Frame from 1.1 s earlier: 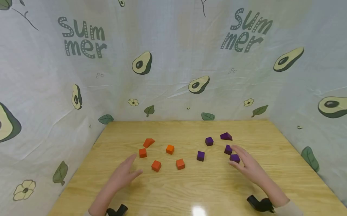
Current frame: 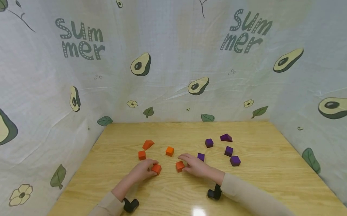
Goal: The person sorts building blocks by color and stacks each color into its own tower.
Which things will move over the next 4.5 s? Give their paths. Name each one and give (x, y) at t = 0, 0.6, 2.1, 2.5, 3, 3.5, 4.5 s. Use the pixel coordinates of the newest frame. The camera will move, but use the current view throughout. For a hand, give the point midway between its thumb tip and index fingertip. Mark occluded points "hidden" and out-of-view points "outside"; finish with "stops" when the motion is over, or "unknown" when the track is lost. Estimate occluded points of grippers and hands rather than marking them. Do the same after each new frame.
orange cube block: (157, 169) (158, 166) (170, 161) stops
left hand: (158, 171) (160, 169) (170, 164) stops

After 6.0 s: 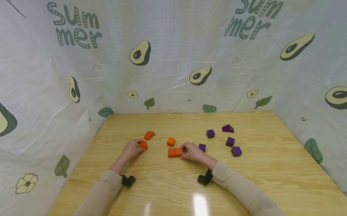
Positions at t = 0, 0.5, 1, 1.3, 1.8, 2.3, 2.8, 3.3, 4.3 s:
orange cube block: (144, 145) (146, 145) (154, 144) (160, 143) (168, 146) (171, 148) stops
left hand: (144, 146) (146, 147) (154, 145) (160, 145) (169, 148) (172, 150) (172, 150) (171, 153) (171, 153)

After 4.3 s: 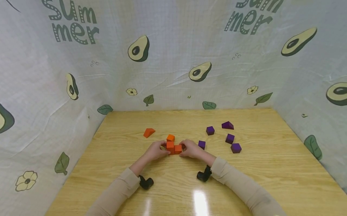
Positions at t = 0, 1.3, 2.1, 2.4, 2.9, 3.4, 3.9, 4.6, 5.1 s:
bright orange cube block: (171, 138) (171, 138) (171, 137) (171, 137) (173, 136) (176, 135) (178, 140) (178, 144) (178, 145)
right hand: (180, 153) (172, 138) (172, 137) (173, 137) (174, 136) (177, 134) (180, 140) (180, 145) (181, 147)

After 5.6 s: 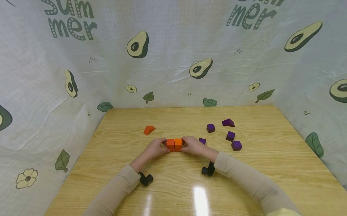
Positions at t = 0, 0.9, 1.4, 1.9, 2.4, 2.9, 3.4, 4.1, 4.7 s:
left hand: (170, 148) (170, 148) (171, 148) (171, 148) (171, 148) (171, 147) (168, 146) (150, 131) (148, 131)

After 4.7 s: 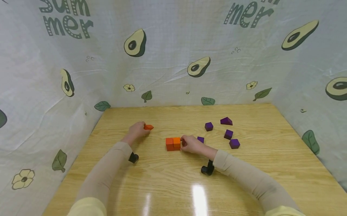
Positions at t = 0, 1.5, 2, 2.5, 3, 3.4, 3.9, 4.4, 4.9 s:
orange triangular block: (148, 127) (164, 129) (170, 134) (172, 136) (174, 138) stops
left hand: (147, 130) (163, 131) (169, 136) (171, 137) (172, 139) stops

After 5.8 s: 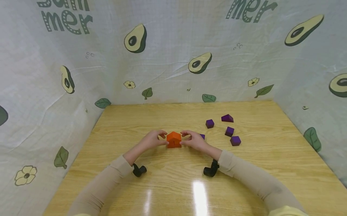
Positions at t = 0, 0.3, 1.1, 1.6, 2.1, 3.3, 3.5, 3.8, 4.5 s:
left hand: (169, 140) (169, 140) (169, 140) (168, 138) (177, 132) (204, 138) (204, 138) (204, 140) (208, 144)
right hand: (181, 139) (180, 139) (180, 140) (182, 138) (200, 131) (235, 137) (240, 138) (244, 140) (242, 141)

